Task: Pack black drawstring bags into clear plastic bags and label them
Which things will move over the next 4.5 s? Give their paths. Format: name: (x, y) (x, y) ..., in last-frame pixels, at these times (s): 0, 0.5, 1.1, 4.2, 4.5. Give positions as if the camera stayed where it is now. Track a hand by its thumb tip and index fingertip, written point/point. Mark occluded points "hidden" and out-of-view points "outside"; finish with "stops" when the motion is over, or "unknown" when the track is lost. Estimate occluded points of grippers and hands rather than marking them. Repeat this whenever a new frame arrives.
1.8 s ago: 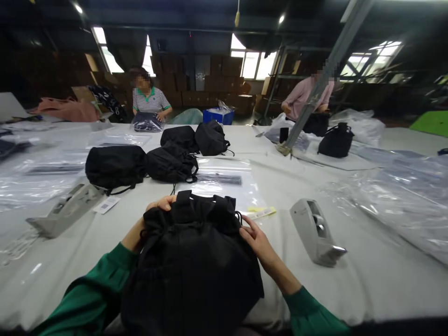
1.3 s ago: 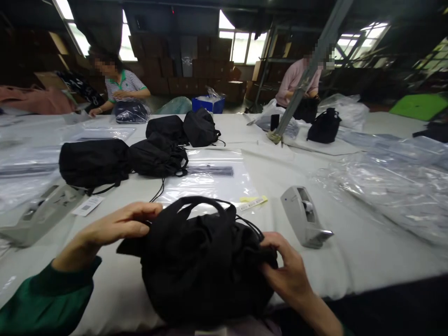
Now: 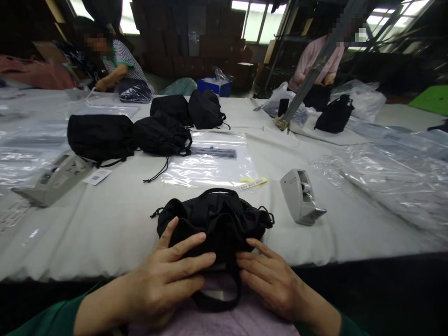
black drawstring bag: (212, 229) (214, 222) (231, 210) (219, 210) (218, 216)
left hand: (194, 284)/(206, 280) (197, 269)/(213, 261) (214, 204)/(224, 195) (197, 193)/(192, 193) (199, 184)/(208, 177)
right hand: (251, 274)/(236, 277) (249, 267)/(234, 261) (254, 189)/(248, 179) (257, 192)/(256, 189) (224, 187)/(214, 181)

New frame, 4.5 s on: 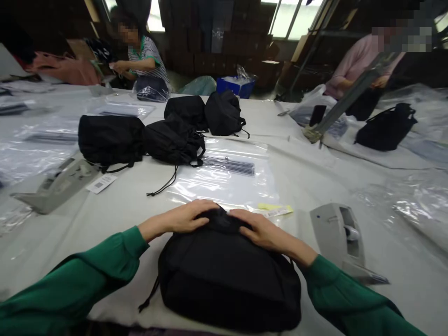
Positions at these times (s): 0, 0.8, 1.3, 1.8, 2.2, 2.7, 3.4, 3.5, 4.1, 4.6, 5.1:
black drawstring bag: (227, 273) (233, 259) (230, 260) (219, 241) (226, 270) (232, 267) (229, 268) (228, 267) (228, 248) stops
yellow label strip: (276, 210) (276, 210) (276, 210) (276, 210) (276, 210) (271, 209) (301, 195) (306, 192) stops
left hand: (207, 219)/(220, 210) (226, 212)/(224, 215) (230, 225)/(225, 228) (230, 226)/(228, 226) (233, 214)/(230, 217) (234, 229)/(229, 228) (234, 229)/(228, 230) (236, 228)/(229, 229) (216, 203)/(216, 194) (213, 188)/(210, 186) (220, 186)/(219, 182)
right hand: (239, 226)/(226, 216) (245, 226)/(245, 231) (243, 234)/(238, 235) (244, 228)/(242, 231) (235, 229)/(231, 228) (279, 213)/(282, 200) (292, 189)/(289, 186) (265, 196)/(262, 198) (237, 195)/(239, 202) (230, 191)/(233, 187) (231, 182)/(236, 188)

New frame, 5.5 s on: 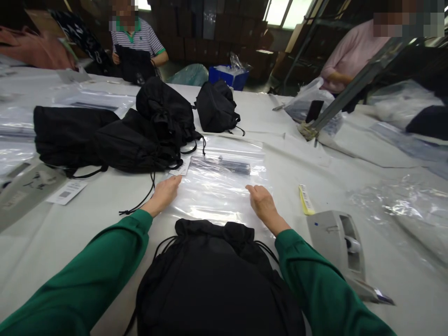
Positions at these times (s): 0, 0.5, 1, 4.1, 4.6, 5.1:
black drawstring bag: (218, 285) (218, 285) (218, 285) hidden hidden (231, 201)
clear plastic bag: (216, 182) (216, 187) (221, 185) hidden hidden (232, 215)
right hand: (254, 194)/(246, 191) (269, 197)/(270, 198) unknown

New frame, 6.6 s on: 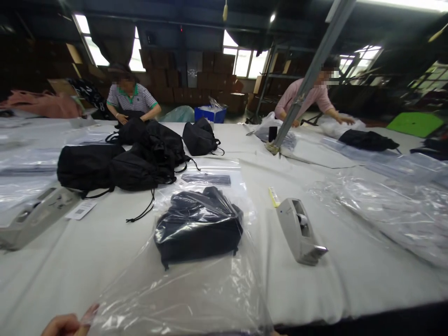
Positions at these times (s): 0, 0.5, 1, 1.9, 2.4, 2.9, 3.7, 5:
black drawstring bag: hidden (198, 226) (200, 230) (199, 217) (200, 216) (202, 221) (200, 223) (200, 226)
clear plastic bag: hidden (197, 262) (200, 263) (200, 241) (200, 220) (203, 224) (203, 228) (203, 229)

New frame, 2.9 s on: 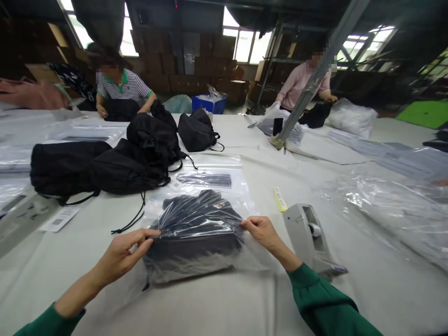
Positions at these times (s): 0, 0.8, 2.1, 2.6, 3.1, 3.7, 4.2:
black drawstring bag: (196, 238) (195, 239) (195, 244) (191, 241) (185, 243) (188, 236) (183, 234)
clear plastic bag: (197, 243) (199, 246) (197, 249) (193, 245) (185, 248) (188, 238) (183, 237)
piece of clear tape: hidden hidden (340, 290) (333, 290) (212, 233) (216, 215) hidden
left hand: (149, 242)/(142, 252) (154, 239)/(182, 238) (197, 232)/(185, 235) (199, 229)/(185, 233) (199, 228)/(184, 232) (199, 229)/(186, 232) (193, 239)/(187, 223)
right hand: (240, 219)/(248, 232) (365, 269)/(351, 268) (347, 288)/(342, 292) (332, 296)/(329, 295) (219, 244)/(225, 245) (218, 227)/(226, 216) (206, 242)/(200, 221)

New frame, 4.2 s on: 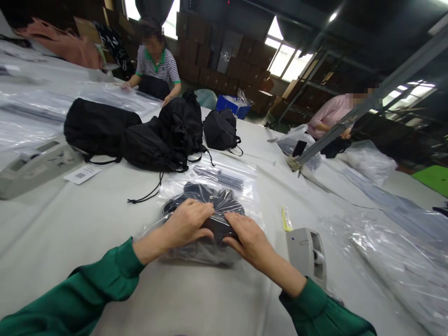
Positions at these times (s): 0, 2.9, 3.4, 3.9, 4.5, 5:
black drawstring bag: (204, 224) (208, 229) (195, 234) (189, 230) (191, 229) (194, 228)
clear plastic bag: (204, 227) (210, 232) (195, 238) (189, 232) (192, 232) (194, 230)
piece of clear tape: hidden hidden (177, 214) (171, 206) hidden hidden
left hand: (212, 231)/(210, 216) (172, 212)/(167, 214) (168, 208)/(167, 212) (168, 207)/(167, 210) (175, 217)/(174, 203) (184, 221)/(178, 209)

